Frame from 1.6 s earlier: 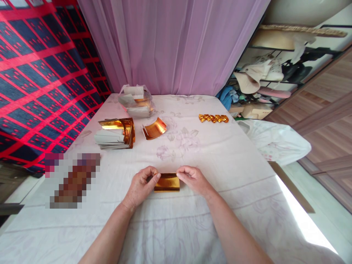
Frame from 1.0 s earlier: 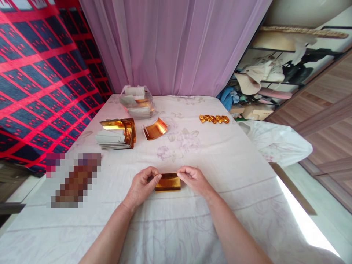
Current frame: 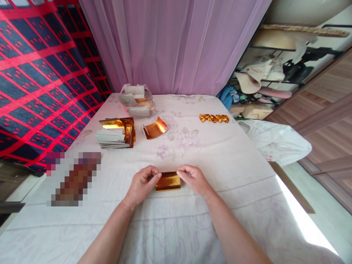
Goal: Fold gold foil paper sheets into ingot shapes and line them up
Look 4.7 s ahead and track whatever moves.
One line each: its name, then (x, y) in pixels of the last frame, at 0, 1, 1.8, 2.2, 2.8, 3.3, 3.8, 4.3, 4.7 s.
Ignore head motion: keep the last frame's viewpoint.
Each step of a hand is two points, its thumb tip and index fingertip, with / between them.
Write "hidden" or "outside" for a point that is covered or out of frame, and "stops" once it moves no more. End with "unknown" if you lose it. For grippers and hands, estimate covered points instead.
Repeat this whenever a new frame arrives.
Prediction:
left hand: (161, 174)/(157, 178) (159, 173)/(158, 177) (158, 174)/(158, 172) (158, 173)/(160, 174) (159, 177)/(160, 174) (160, 178)/(160, 174) (161, 179)/(160, 174) (162, 182)/(160, 174) (163, 183)/(160, 174)
right hand: (177, 171)/(177, 176) (177, 170)/(175, 174) (175, 169)/(176, 174) (176, 170)/(176, 170) (178, 170)/(174, 171) (177, 170)/(174, 172) (173, 176)/(174, 171) (174, 185)/(174, 172) (180, 187)/(172, 173)

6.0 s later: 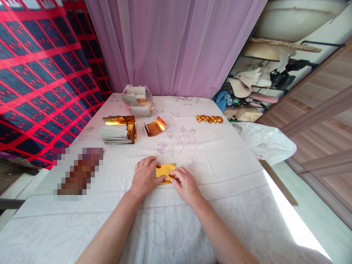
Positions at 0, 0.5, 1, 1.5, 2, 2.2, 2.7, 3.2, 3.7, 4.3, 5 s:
left hand: (162, 176)/(159, 168) (163, 176)/(160, 168) (162, 175)/(160, 168) (170, 180)/(161, 168) (163, 181)/(160, 168) (159, 182)/(159, 169) (153, 183)/(160, 167) (153, 183)/(160, 168) (150, 184)/(160, 167) (163, 186)/(166, 177) (164, 190)/(165, 179)
right hand: (173, 178)/(169, 177) (167, 180)/(168, 178) (178, 181)/(170, 178) (179, 180)/(170, 175) (179, 180)/(170, 174) (179, 180)/(170, 174) (178, 180)/(170, 174) (167, 180)/(169, 177) (181, 179)/(173, 179) (171, 185)/(170, 170) (178, 194)/(175, 176)

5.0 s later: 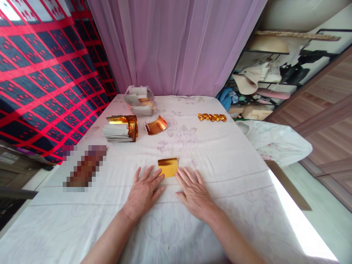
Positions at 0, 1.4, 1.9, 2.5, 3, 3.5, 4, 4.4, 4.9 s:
gold foil paper sheet: (168, 167) (168, 168) (168, 166) (168, 165) (168, 170) (159, 180) (162, 179) (163, 174) (165, 173)
left hand: (163, 187)/(164, 176) (160, 181)/(162, 178) (163, 174)/(162, 175) (160, 172)/(161, 171) (157, 170)/(156, 171) (154, 166)/(153, 169) (159, 173)/(160, 166) (155, 169)/(157, 160) (161, 183)/(162, 180)
right hand: (176, 191)/(174, 174) (175, 181)/(170, 176) (173, 176)/(170, 173) (177, 172)/(173, 173) (180, 172)/(176, 172) (180, 173)/(174, 165) (176, 175)/(170, 176) (173, 178)/(170, 179) (172, 180)/(169, 181)

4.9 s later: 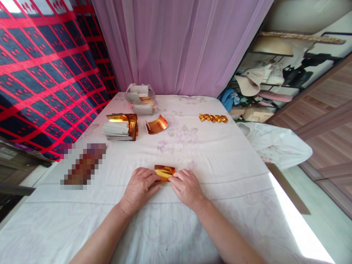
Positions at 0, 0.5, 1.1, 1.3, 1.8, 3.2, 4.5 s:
left hand: (160, 183)/(161, 180) (158, 179)/(157, 179) (157, 176)/(155, 180) (157, 176)/(154, 180) (157, 176)/(154, 181) (168, 194)/(172, 183) (168, 195)/(172, 184)
right hand: (172, 180)/(169, 181) (175, 179)/(174, 182) (175, 176)/(176, 180) (176, 176)/(176, 180) (176, 175)/(177, 180) (176, 175)/(177, 180) (182, 182)/(172, 180)

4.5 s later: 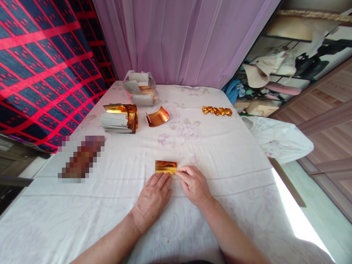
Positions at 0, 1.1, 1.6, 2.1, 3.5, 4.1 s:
left hand: (169, 189)/(173, 178) (169, 188)/(172, 177) (170, 188)/(173, 177) (170, 188)/(172, 177) (161, 191)/(165, 179) (160, 190)/(163, 179)
right hand: (183, 176)/(173, 174) (182, 178)/(172, 175) (180, 180)/(171, 176) (182, 180)/(174, 176) (176, 170)/(173, 172) (173, 171)/(172, 172)

